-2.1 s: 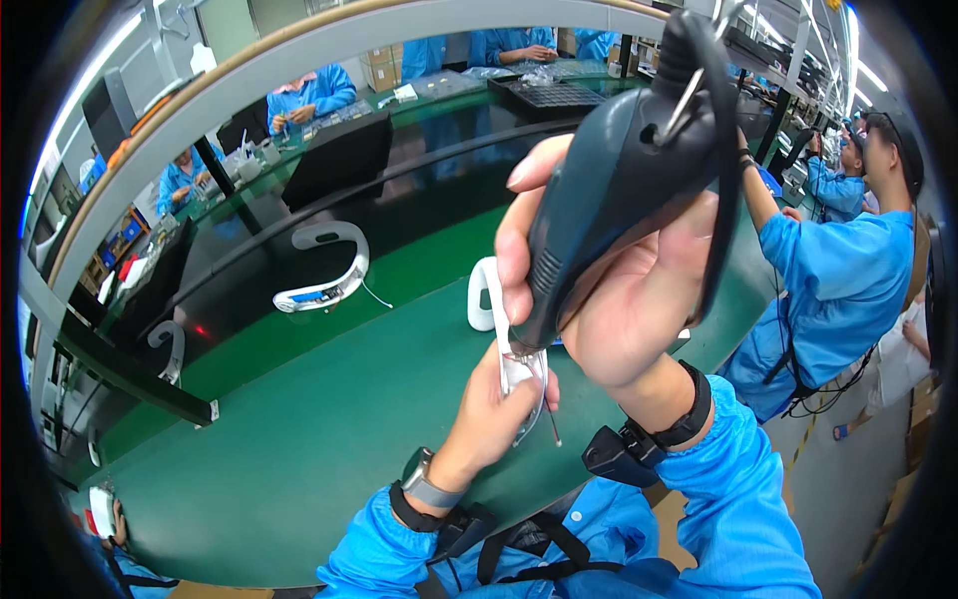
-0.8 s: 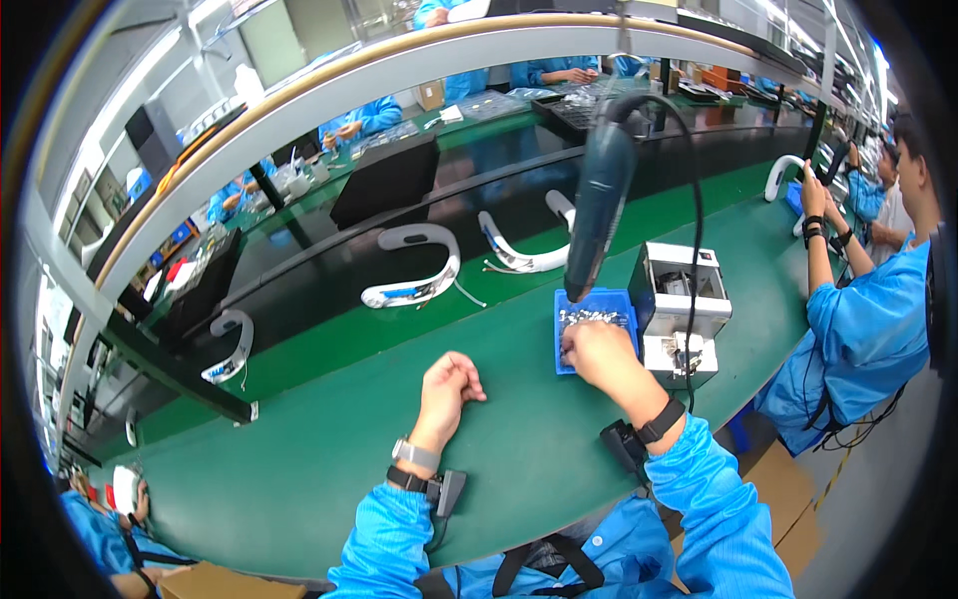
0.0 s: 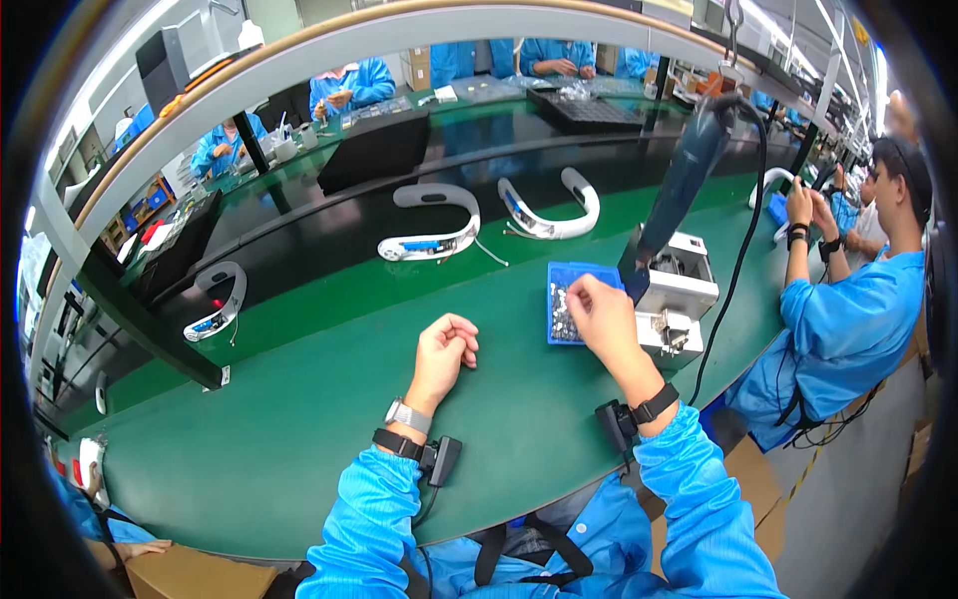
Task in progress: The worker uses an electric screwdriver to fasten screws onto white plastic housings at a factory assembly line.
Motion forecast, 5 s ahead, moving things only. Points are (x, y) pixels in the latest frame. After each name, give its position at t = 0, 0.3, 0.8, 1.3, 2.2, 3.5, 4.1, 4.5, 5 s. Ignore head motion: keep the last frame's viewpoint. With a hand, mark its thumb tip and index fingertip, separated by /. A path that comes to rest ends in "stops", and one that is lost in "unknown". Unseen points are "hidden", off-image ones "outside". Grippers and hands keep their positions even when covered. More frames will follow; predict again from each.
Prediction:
white U-shaped plastic housing: (228, 304) (228, 304) (228, 304) (228, 304) (228, 304) (358, 252) (472, 298) (471, 305) (477, 309)
left hand: (462, 341)/(473, 333) (462, 340)/(474, 331) (458, 341)/(469, 334) (427, 331)/(434, 326) (439, 335)/(449, 327) (345, 252)/(368, 250) (500, 359)/(499, 319) (472, 342)/(493, 315) (475, 340)/(503, 333)
right hand: (571, 300)/(576, 298) (572, 300)/(571, 291) (564, 315)/(563, 311) (457, 353)/(454, 344) (465, 342)/(460, 339) (476, 351)/(477, 347) (496, 328)/(496, 319) (507, 355)/(499, 336) (502, 350)/(502, 330)

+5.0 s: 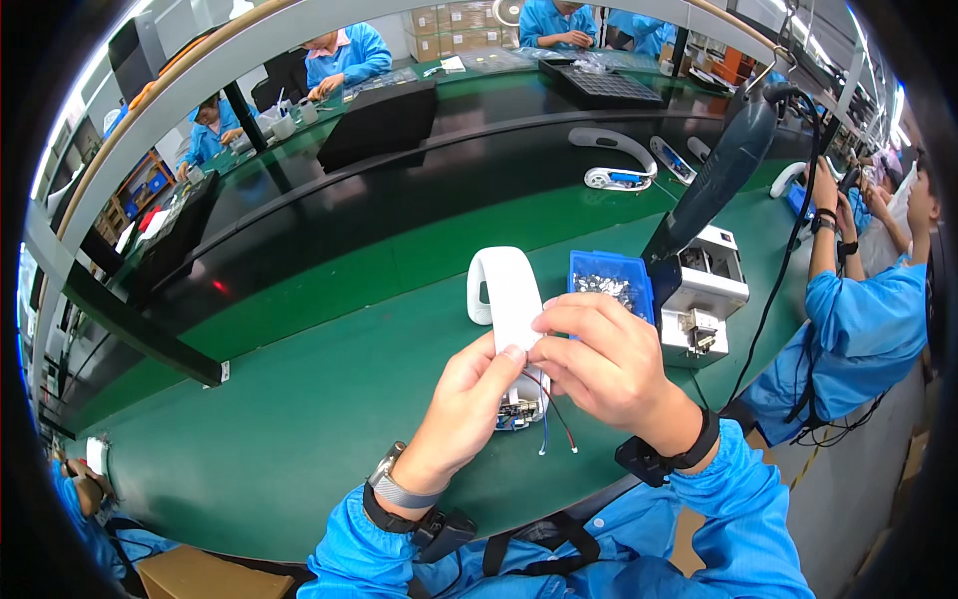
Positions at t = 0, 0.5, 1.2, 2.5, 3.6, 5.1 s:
dark electric screwdriver: (718, 177) (717, 204) (776, 284) (763, 237) (667, 175) (679, 190)
white U-shaped plastic housing: (512, 307) (509, 321) (547, 306) (552, 313) (540, 318) (546, 320)
left hand: (512, 346)/(541, 334) (518, 358)/(544, 353) (515, 332)/(537, 335) (541, 335)/(563, 333) (546, 336)/(568, 341) (545, 336)/(568, 343)
right hand: (544, 360)/(547, 340) (761, 242)/(757, 169) (756, 260)/(775, 233) (834, 223)/(731, 167) (835, 158)/(549, 152) (845, 196)/(567, 153)

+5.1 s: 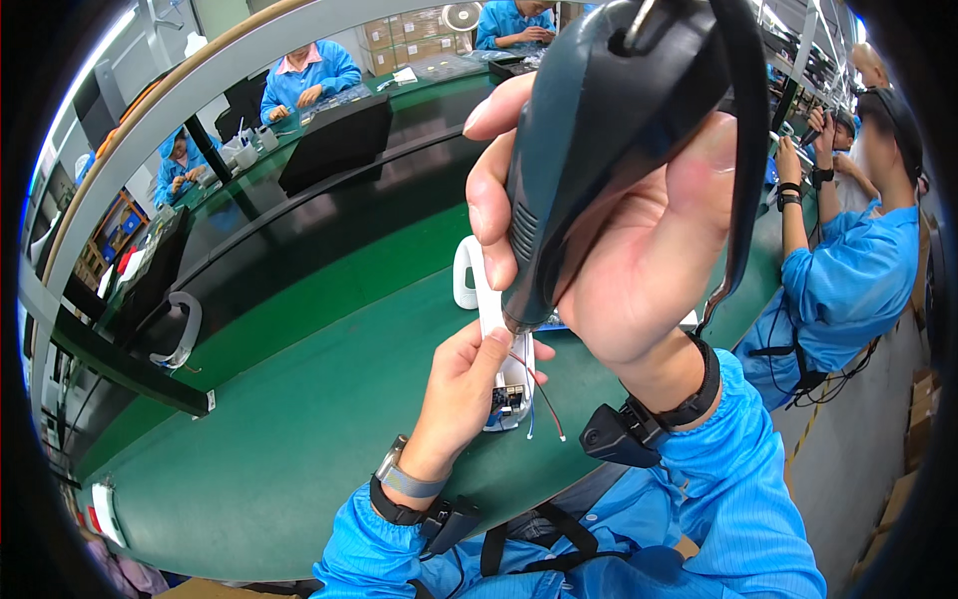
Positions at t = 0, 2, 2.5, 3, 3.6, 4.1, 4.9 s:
dark electric screwdriver: (594, 150) (733, 263) (721, 250) (650, 185) (572, 205) (516, 202) (596, 170)
white U-shaped plastic housing: (491, 304) (486, 306) (494, 304) (505, 297) (509, 294) (513, 288) (441, 237)
left hand: (502, 324)/(529, 329) (530, 350)/(522, 314) (531, 350)/(530, 312) (528, 355)/(534, 324) (524, 356)/(529, 318) (527, 358)/(532, 319) (420, 287)/(419, 265)
right hand: (761, 105)/(469, 133) (777, 289)/(703, 234) (782, 242)/(698, 215) (813, 155)/(587, 83) (783, 162)/(522, 102) (704, 79)/(422, 130) (628, 280)/(724, 202)

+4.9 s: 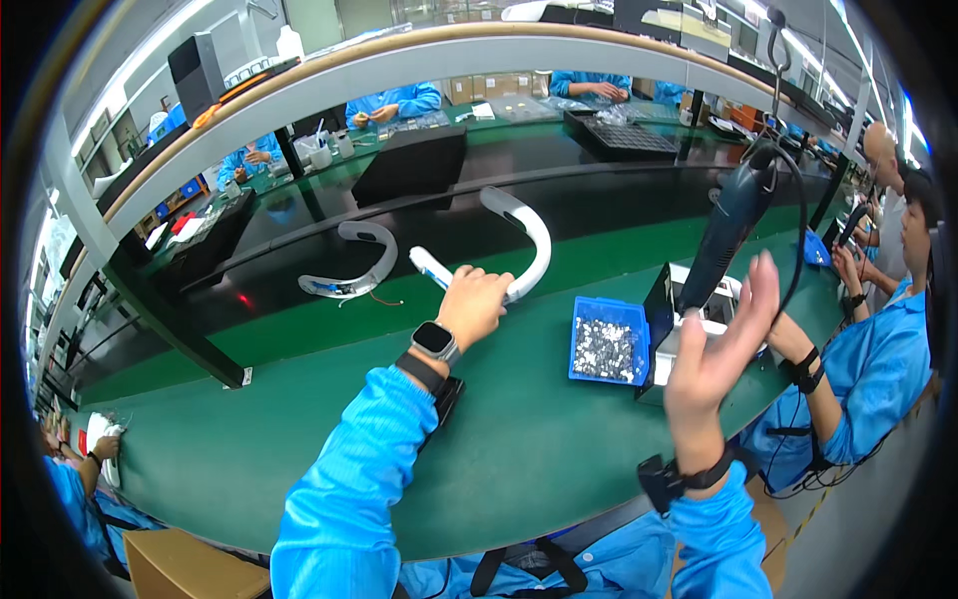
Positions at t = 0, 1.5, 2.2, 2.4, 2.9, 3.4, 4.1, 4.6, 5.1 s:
dark electric screwdriver: (729, 228) (729, 228) (729, 228) (729, 228) (640, 225) (756, 311) (751, 338) (742, 279) (683, 249)
white U-shaped plastic housing: (524, 273) (573, 273) stops
white U-shaped plastic housing: (371, 271) (456, 347) (514, 359) (513, 357) (532, 364) (550, 362) (566, 350) (551, 355) (542, 346)
left hand: (501, 310)/(505, 291) (455, 334)/(471, 345) (531, 417)/(537, 371) (516, 399)/(532, 370) (523, 382)/(548, 383) (527, 382)/(551, 390) (546, 368)/(565, 371) stops
right hand: (695, 309)/(760, 261) (560, 374)/(557, 361) (537, 401)/(540, 390) (544, 409)/(540, 392) (688, 202)/(652, 164) (736, 289)/(748, 263) (732, 326)/(746, 306) (831, 268)/(716, 206) (801, 244)/(624, 167)

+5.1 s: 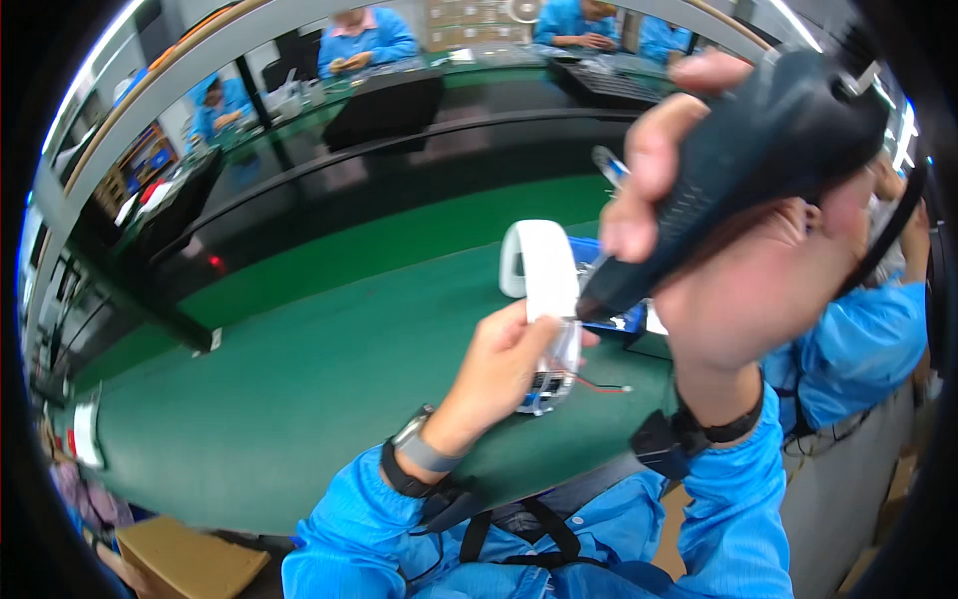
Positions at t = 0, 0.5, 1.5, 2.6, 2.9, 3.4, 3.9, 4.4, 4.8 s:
dark electric screwdriver: (726, 172) (703, 237) (743, 178) (745, 179) (733, 176) (715, 183) (705, 183) (687, 182) (691, 179)
white U-shaped plastic housing: (548, 285) (558, 266) (555, 283) (562, 288) (563, 288) (563, 290) (561, 294) stops
left hand: (554, 314)/(577, 317) (583, 306)/(554, 259) (590, 339)/(584, 334) (563, 312)/(547, 265) (574, 313)/(567, 269) (576, 314)/(565, 268) (574, 315)/(566, 267) (565, 317)/(561, 269) (566, 315)/(567, 269)
right hand: (874, 180)/(675, 56) (922, 215)/(792, 75) (899, 189)/(703, 74) (854, 182)/(714, 101) (829, 185)/(711, 118) (788, 185)/(699, 141) (747, 175)/(678, 143) (634, 208)/(600, 185) (832, 176)/(593, 147)

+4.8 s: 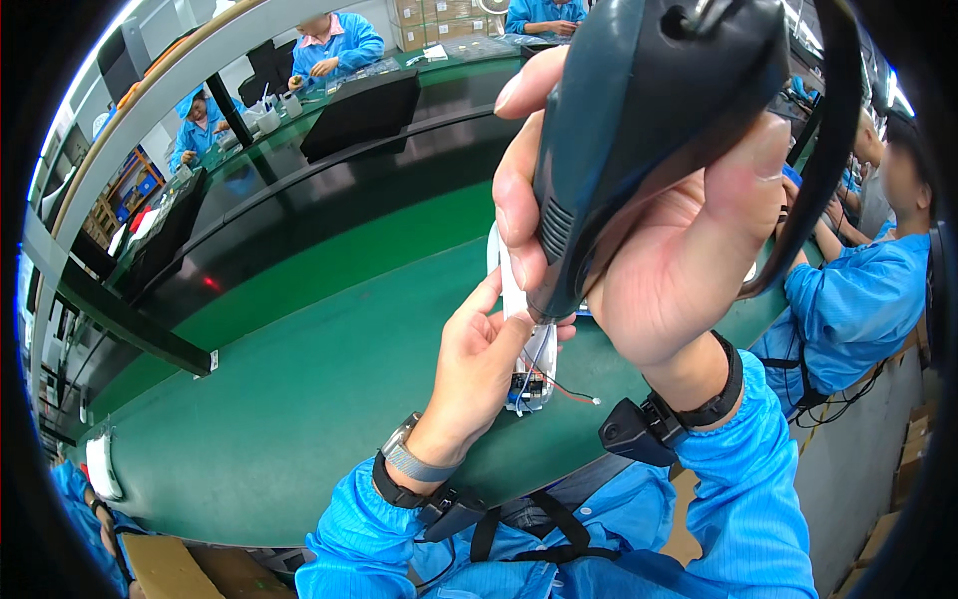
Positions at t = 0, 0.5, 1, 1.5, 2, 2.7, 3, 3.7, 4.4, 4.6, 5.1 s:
dark electric screwdriver: (629, 142) (647, 142) (766, 270) (754, 271) (778, 226) (715, 203) (707, 203) (719, 242) (624, 192) (636, 176) (679, 129)
white U-shaped plastic housing: (513, 291) (517, 306) (519, 276) (526, 274) (537, 286) (539, 279) (539, 279) (539, 278) (540, 270) (530, 270) (413, 233)
left hand: (527, 311)/(526, 258) (529, 317)/(528, 270) (560, 316)/(543, 278) (564, 324)/(547, 283) (584, 354)/(566, 289) (588, 350)/(572, 303) (590, 348)/(573, 302) (589, 346)/(574, 297) (589, 343)/(572, 299) (581, 342)/(567, 301) (412, 261)/(400, 247)
right hand: (820, 105)/(501, 125) (814, 110)/(560, 106) (825, 296)/(748, 224) (804, 294)/(740, 233) (863, 220)/(766, 156) (858, 185)/(725, 80) (856, 185)/(712, 78) (880, 258)/(728, 98) (828, 147)/(536, 87) (818, 136)/(568, 74) (668, 218)/(710, 165)

